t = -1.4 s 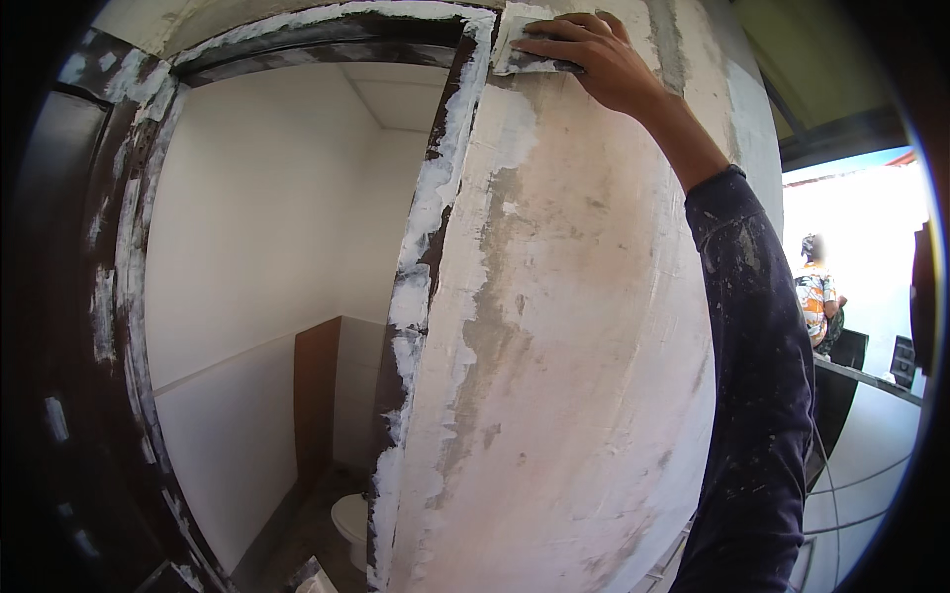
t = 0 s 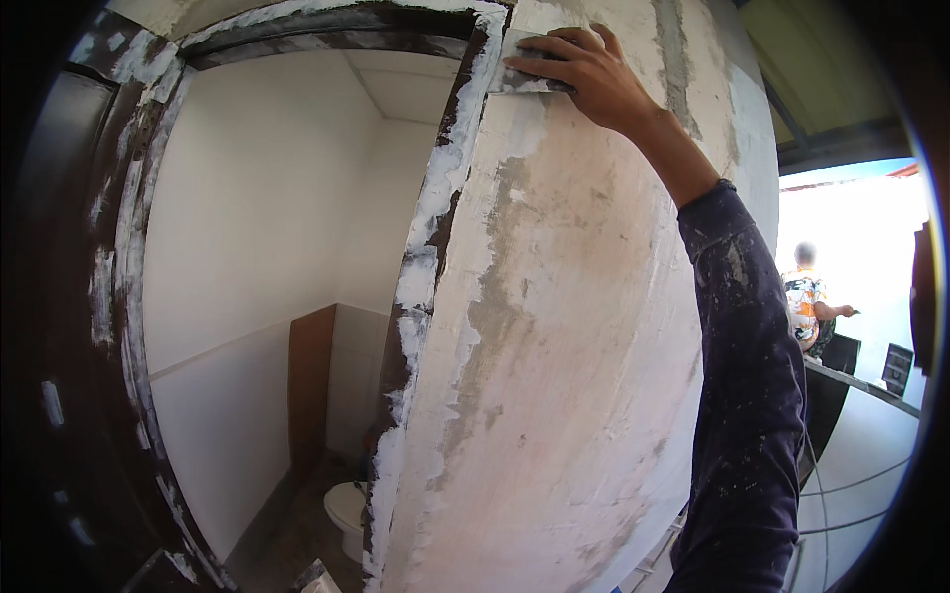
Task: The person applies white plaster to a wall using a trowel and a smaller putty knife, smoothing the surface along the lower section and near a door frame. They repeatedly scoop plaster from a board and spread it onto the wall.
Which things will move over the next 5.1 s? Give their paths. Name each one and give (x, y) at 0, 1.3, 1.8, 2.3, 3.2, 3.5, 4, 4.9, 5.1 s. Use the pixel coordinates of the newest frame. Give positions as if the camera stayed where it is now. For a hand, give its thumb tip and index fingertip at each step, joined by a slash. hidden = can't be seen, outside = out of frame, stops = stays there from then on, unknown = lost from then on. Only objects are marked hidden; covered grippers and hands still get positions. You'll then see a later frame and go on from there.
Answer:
small metal putty scraper: (537, 64) (575, 74) (545, 21) (525, 139) (518, 181) (532, 454) (527, 516) (520, 168) (514, 167)
wide metal blade with plaster: hidden (351, 576) (339, 587) outside outside (368, 571) (378, 530) outside outside
right hand: (570, 67)/(511, 60) (606, 117)/(565, 87) (571, 35)/(538, 15) (577, 144)/(516, 120) (545, 199)/(483, 186) (570, 467)/(506, 474) (550, 543)/(509, 540) (552, 182)/(497, 174) (547, 184)/(493, 175)

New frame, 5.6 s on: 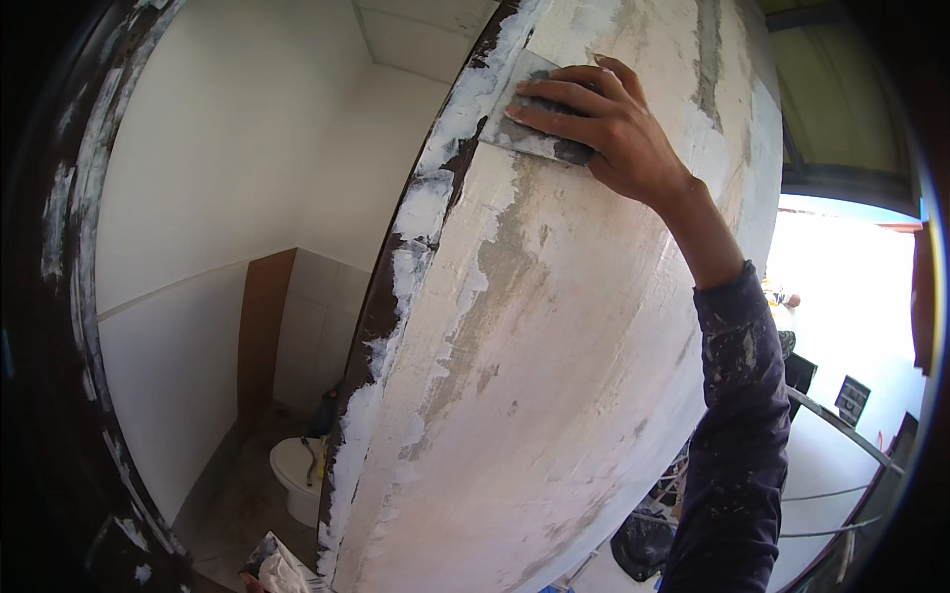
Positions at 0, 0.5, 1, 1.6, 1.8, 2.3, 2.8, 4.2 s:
small metal putty scraper: (537, 111) (597, 158) (506, 186) (596, 251) (508, 525) outside (661, 538) (490, 589)
wide metal blade with plaster: (279, 569) (270, 581) (276, 589) (285, 585) (325, 579) (424, 586) outside outside
left hand: outside/(248, 581) outside/(243, 589) outside outside/(268, 577) (315, 591)/(302, 556) (419, 585)/(429, 578) outside outside
right hand: (572, 127)/(515, 115) (606, 181)/(566, 157) (538, 212)/(479, 197) (603, 283)/(562, 258) (519, 542)/(490, 541) outside (659, 559)/(658, 532) outside/(460, 592)

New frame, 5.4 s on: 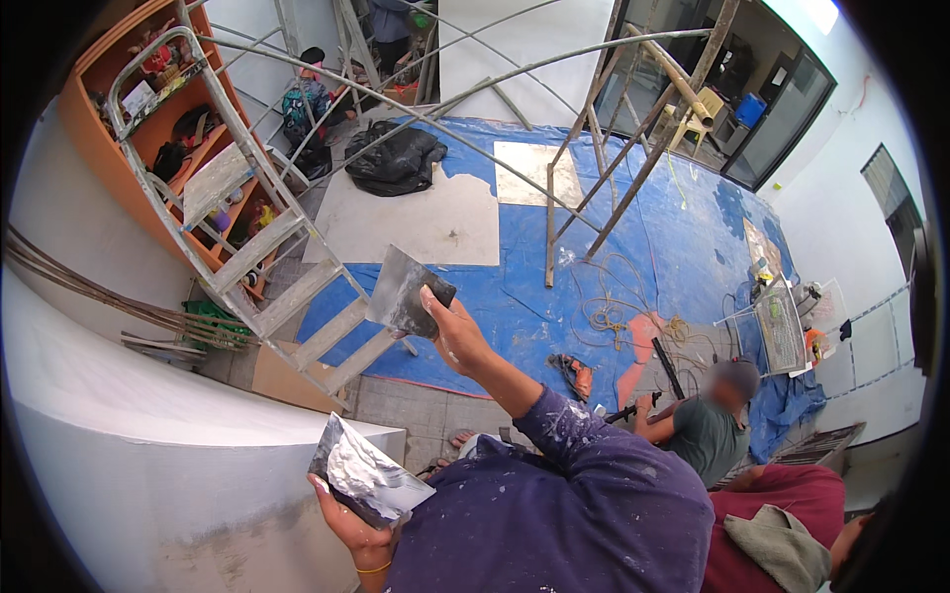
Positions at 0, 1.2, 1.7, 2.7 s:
small metal putty scraper: (407, 294) (449, 241) (412, 231) (345, 257)
wide metal blade with plaster: (365, 473) (389, 213) (380, 214) (324, 281)
left hand: (308, 478)/(332, 448) (366, 248)/(342, 219) (376, 258)/(372, 204) (285, 279)/(314, 254)
right hand: (425, 289)/(403, 292) (468, 225)/(446, 232) (419, 209)/(401, 219) (370, 297)/(356, 273)

